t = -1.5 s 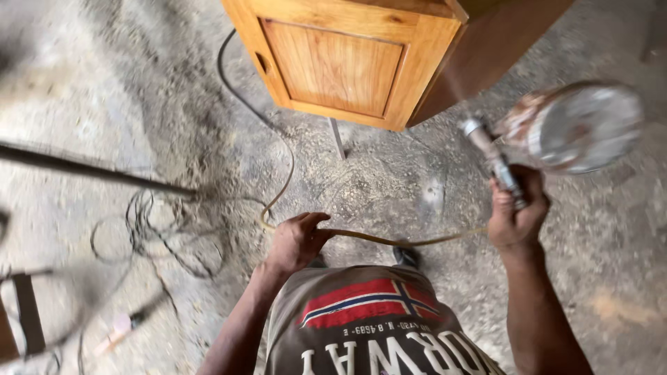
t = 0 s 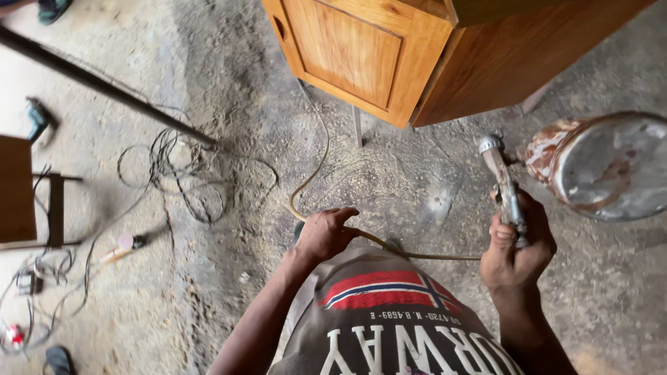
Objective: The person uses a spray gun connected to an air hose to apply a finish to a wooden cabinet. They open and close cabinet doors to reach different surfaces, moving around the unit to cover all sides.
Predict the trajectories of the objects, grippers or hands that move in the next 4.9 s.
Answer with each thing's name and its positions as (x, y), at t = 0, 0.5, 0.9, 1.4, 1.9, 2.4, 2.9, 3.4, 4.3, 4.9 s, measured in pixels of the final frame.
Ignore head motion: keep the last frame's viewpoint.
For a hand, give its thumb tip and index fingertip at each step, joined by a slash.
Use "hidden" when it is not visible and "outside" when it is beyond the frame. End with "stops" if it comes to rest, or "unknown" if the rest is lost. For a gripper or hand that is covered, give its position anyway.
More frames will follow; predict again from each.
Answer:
metal spray gun with paint cup: (552, 172) (582, 150) (498, 159) (476, 166) (558, 241) (531, 225) (498, 168) (531, 261) (451, 239) (485, 270)
long yellowish air hose: (293, 202) (293, 193) (292, 190) (293, 189) (288, 193) (288, 185) (287, 184) (313, 185) (304, 148) (304, 138)
left hand: (358, 233)/(355, 215) (355, 231)/(356, 217) (357, 230)/(358, 212) (356, 231)/(358, 214) (345, 228)/(348, 213) (343, 239)/(347, 215) (346, 232)/(349, 214) (344, 224)/(351, 204) (301, 195)/(312, 182) (300, 186)/(314, 174)
right hand: (506, 225)/(505, 193) (520, 202)/(526, 195) (463, 198)/(478, 205) (446, 202)/(459, 205) (490, 274)/(506, 235) (476, 263)/(498, 222) (450, 213)/(488, 192) (465, 285)/(483, 271) (389, 237)/(409, 252) (386, 254)/(424, 259)

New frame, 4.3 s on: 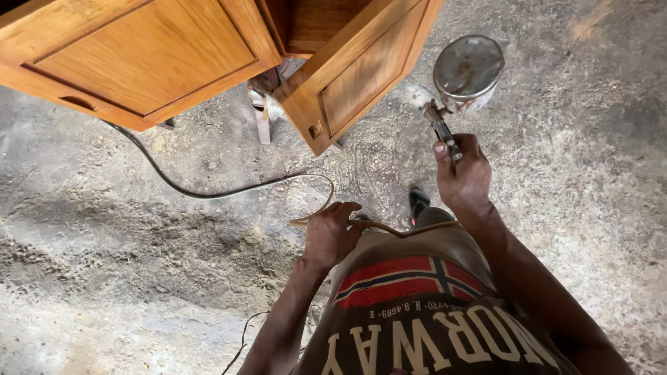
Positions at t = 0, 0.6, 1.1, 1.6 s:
metal spray gun with paint cup: (456, 96) (508, 37) (353, 139) (233, 156)
long yellowish air hose: (325, 202) (316, 198) (275, 192) (147, 219)
left hand: (367, 221)/(359, 207) (358, 218)/(352, 203) (328, 223)/(320, 203) (230, 218)/(215, 208)
right hand: (439, 144)/(452, 141) (470, 115)/(476, 102) (383, 184)/(366, 157) (273, 192)/(259, 170)

